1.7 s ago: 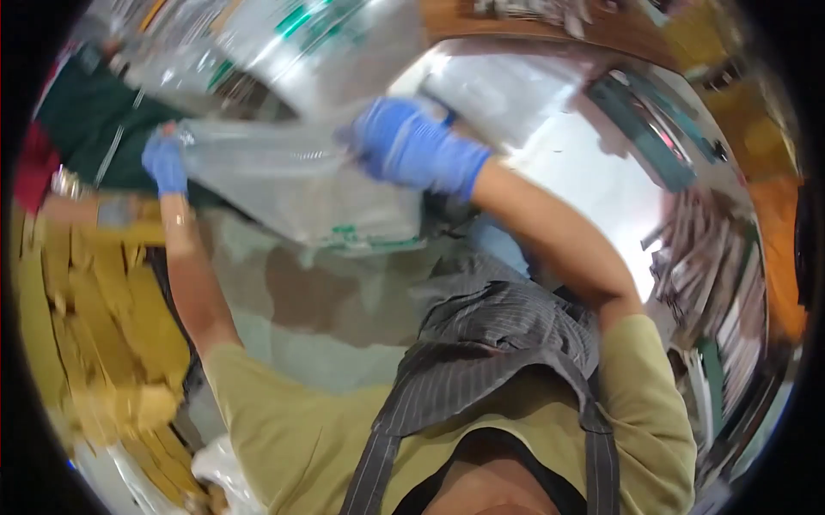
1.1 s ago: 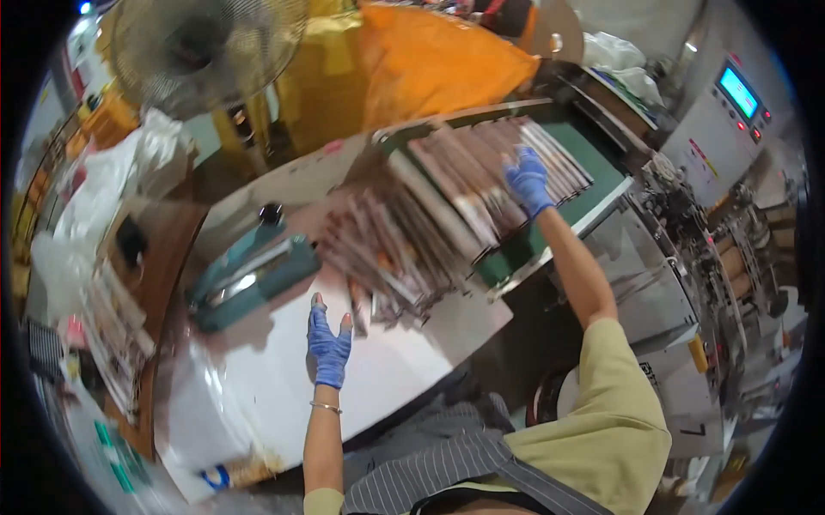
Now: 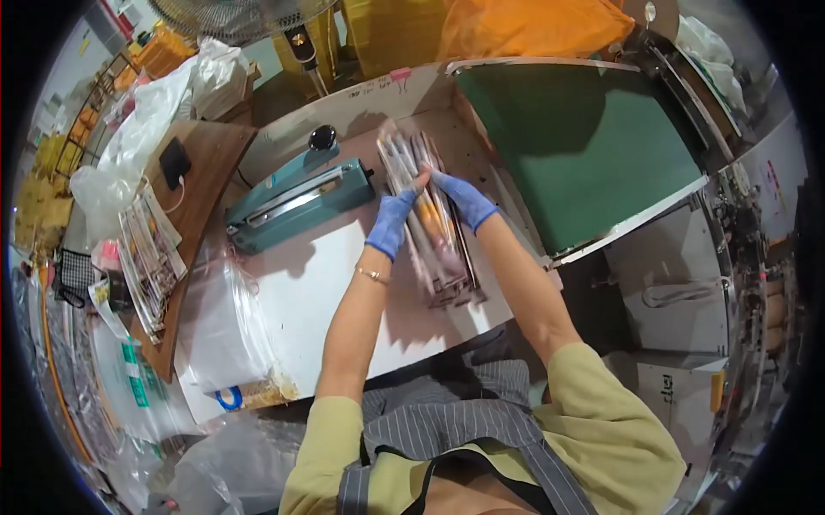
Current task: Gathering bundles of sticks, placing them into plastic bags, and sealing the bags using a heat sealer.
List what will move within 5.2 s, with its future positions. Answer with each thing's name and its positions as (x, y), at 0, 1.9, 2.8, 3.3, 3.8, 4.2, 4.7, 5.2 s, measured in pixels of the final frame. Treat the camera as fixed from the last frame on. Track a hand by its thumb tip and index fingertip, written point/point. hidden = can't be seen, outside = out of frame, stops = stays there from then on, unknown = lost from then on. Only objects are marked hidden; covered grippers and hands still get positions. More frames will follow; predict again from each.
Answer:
bundle of paper-wrapped sticks: (429, 221) (369, 396) (383, 397) (378, 405) (421, 385) (377, 352) (366, 276) (350, 313)
small clear plastic bag: hidden (248, 320) (264, 321) (271, 340) (402, 324) (376, 336) (354, 262) (344, 304)
left hand: (420, 184)/(409, 184) (290, 334)/(286, 332) (295, 354)/(282, 344) (315, 401)/(304, 385) (407, 387)/(407, 376) (379, 307)/(388, 281) (260, 295)/(252, 280) (329, 323)/(296, 295)
right hand: (430, 169)/(428, 175) (301, 339)/(311, 345) (323, 334)/(322, 343) (299, 368)/(283, 340) (438, 357)/(429, 361) (422, 375)/(404, 369) (388, 224)/(395, 209) (329, 280)/(328, 265)

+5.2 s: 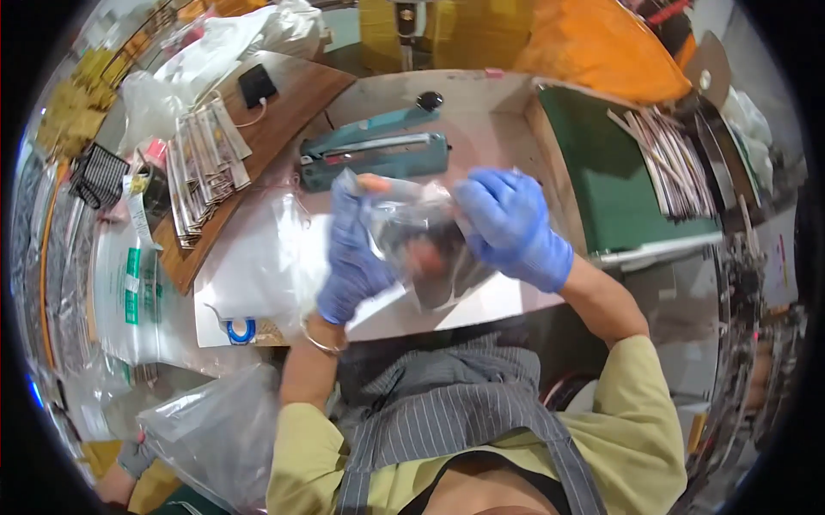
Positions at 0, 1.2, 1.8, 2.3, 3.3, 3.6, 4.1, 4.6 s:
bundle of paper-wrapped sticks: (432, 251) (386, 254) stops
small clear plastic bag: (428, 242) (385, 248) stops
small clear plastic bag: hidden (288, 271) (285, 250) (314, 244) (315, 241) (326, 240) (297, 243) (321, 210)
teal heat sealer arm with black knob: (371, 126) (375, 145) (368, 131) stops
left hand: (435, 243)/(410, 211) (374, 320)/(373, 315) (317, 275)/(317, 276) (304, 272)/(301, 279) (325, 269)/(324, 274) (340, 276)/(338, 281) (308, 268)/(286, 248) (317, 249)/(311, 232)
right hand: (449, 204)/(459, 187) (442, 115)/(439, 111) (324, 296)/(330, 280) (350, 257)/(351, 266) (342, 261)/(341, 263) (345, 260)/(341, 264) (327, 276)/(339, 280) (391, 180)/(408, 130)

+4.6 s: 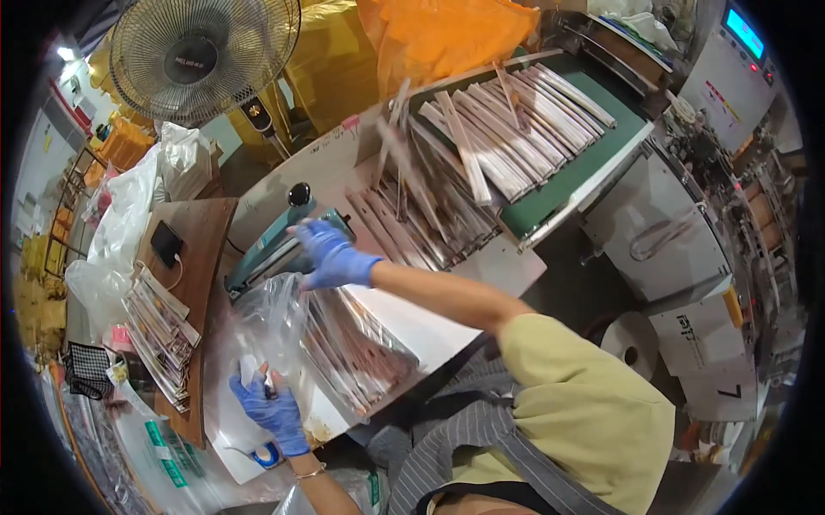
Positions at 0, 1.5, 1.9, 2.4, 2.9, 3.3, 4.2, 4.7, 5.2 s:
bundle of paper-wrapped sticks: (483, 154) (409, 241) (408, 240) (447, 335) (408, 253) (415, 249) (417, 380) (435, 350) (360, 278)
small clear plastic bag: (271, 328) (269, 366) (269, 366) (269, 366) (269, 366) (269, 366) (301, 354) (391, 290) (373, 292)
left hand: (278, 370)/(265, 359) (391, 246)/(367, 235) (390, 228)/(359, 248) (449, 328)/(430, 308) (411, 302)/(373, 232) (390, 266)/(406, 218) (345, 394)/(335, 378) (386, 368)/(375, 352) (318, 301)/(306, 281)
right hand: (306, 280)/(296, 228) (398, 174)/(412, 158) (420, 181)/(442, 167) (455, 316)/(443, 310) (437, 307)/(424, 197) (452, 303)/(413, 187) (338, 364)/(326, 363) (440, 343)/(423, 317) (437, 283)/(435, 279)

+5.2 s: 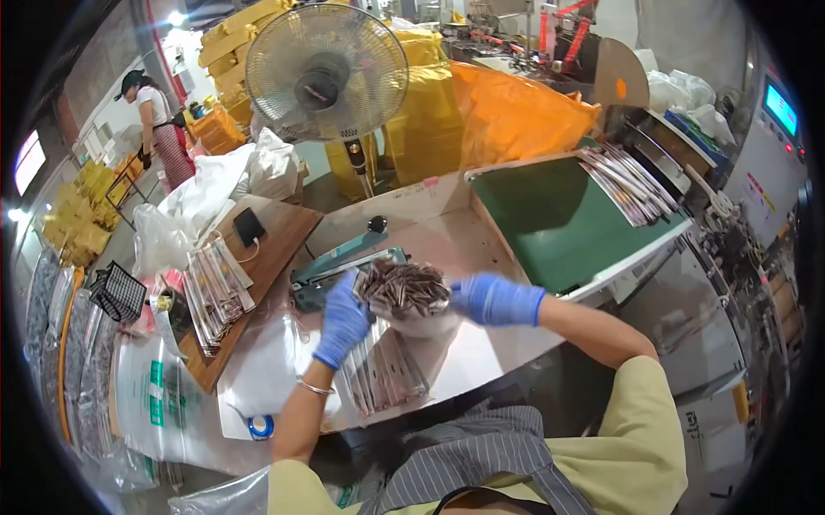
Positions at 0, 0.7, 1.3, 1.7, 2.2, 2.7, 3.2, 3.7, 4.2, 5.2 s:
large clear plastic bag with green print: (226, 498) (226, 498) (226, 498) (226, 498) (226, 498) outside (245, 514) (226, 501) (236, 499) (236, 499)
bundle of paper-wrapped sticks: (380, 367) (380, 367) (389, 371) (395, 374) (403, 377) hidden hidden hidden hidden hidden
small clear plastic bag: (379, 362) (379, 362) (386, 366) (391, 369) (398, 373) hidden hidden hidden hidden hidden
bundle of paper-wrapped sticks: (406, 294) (413, 287) (379, 331) (382, 339) (406, 353) (233, 351) (178, 444) outside hidden hidden
small clear plastic bag: (412, 309) (409, 281) (375, 323) (379, 332) (401, 346) (226, 342) (173, 441) outside hidden hidden
bundle of paper-wrapped sticks: (628, 183) (628, 183) (628, 183) (628, 183) (628, 183) (628, 183) (628, 183) (628, 183) (628, 183) (539, 251)
teal heat sealer arm with black knob: (339, 254) (339, 254) (339, 255) (347, 269) (339, 250) stops
left hand: (369, 300)/(365, 283) (432, 309)/(413, 274) (351, 297)/(358, 302) (325, 348)/(325, 344) (388, 382)/(374, 366) (253, 510)/outside (299, 511)/(274, 496) outside (341, 406)/(328, 392) (437, 258)/(431, 254)
right hand: (462, 309)/(462, 305) (403, 246)/(402, 236) (386, 215)/(385, 215) (401, 234)/(399, 237) (431, 375)/(432, 356) (261, 351)/(253, 346) (185, 455)/(175, 445) (252, 499)/(220, 488) (304, 329)/(291, 309) (626, 188)/(623, 184)

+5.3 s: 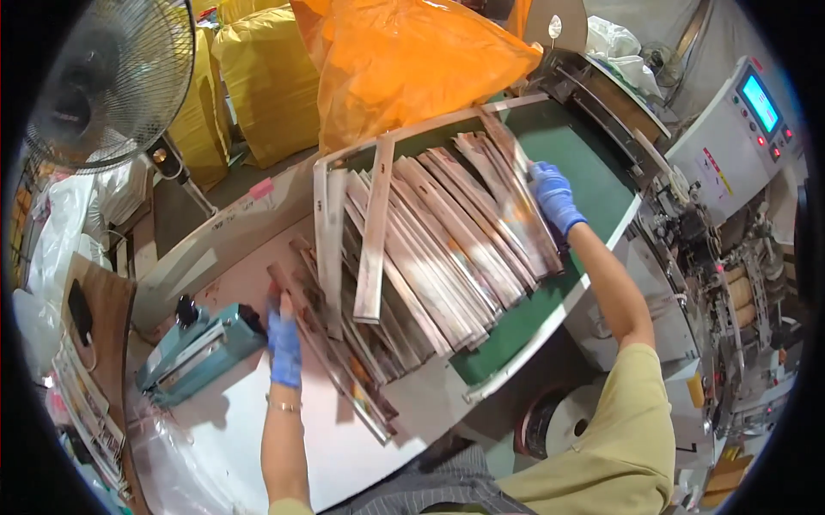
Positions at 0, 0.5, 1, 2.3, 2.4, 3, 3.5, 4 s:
bundle of paper-wrapped sticks: (425, 257) (328, 359) (338, 475) outside outside outside outside outside
small clear plastic bag: hidden hidden (182, 462) (182, 462) (180, 465) (200, 471) stops
left hand: (283, 295)/(282, 286) (303, 290)/(274, 295) (352, 460)/(334, 428) (207, 496)/(200, 495) (207, 496)/(199, 495) (203, 505)/(208, 505) (229, 498)/(210, 487) (218, 495)/(187, 484)
right hand: (533, 174)/(529, 169) (342, 277)/(349, 254) (353, 446)/(345, 429) (262, 476)/(272, 478) (262, 475)/(272, 477) (250, 485)/(257, 487) (257, 487)/(262, 490) (276, 466)/(277, 468)

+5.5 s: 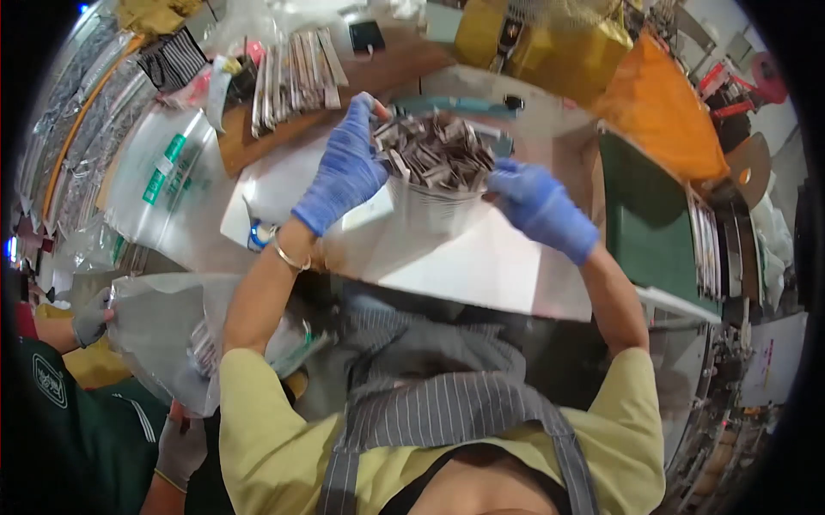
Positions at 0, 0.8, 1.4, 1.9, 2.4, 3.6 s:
bundle of paper-wrapped sticks: (436, 157) (464, 180) (463, 195) (478, 209) (462, 198) (462, 198)
small clear plastic bag: (436, 187) (466, 166) (464, 187) (481, 196) (463, 191) (463, 191)
small clear plastic bag: hidden hidden (310, 184) (310, 184) (310, 184) (360, 168)
teal heat sealer arm with black knob: (458, 106) (458, 106) (458, 106) (468, 87) (457, 114) (457, 91)
left hand: (386, 142)/(389, 118) (438, 125)/(384, 123) (483, 222)/(476, 168) (468, 146)/(475, 152) (436, 197)/(426, 200) (361, 154)/(353, 148)
right hand: (499, 201)/(495, 191) (545, 138)/(551, 138) (492, 155)/(499, 147) (507, 74)/(508, 73) (521, 105)/(521, 106) (396, 169)/(394, 180)

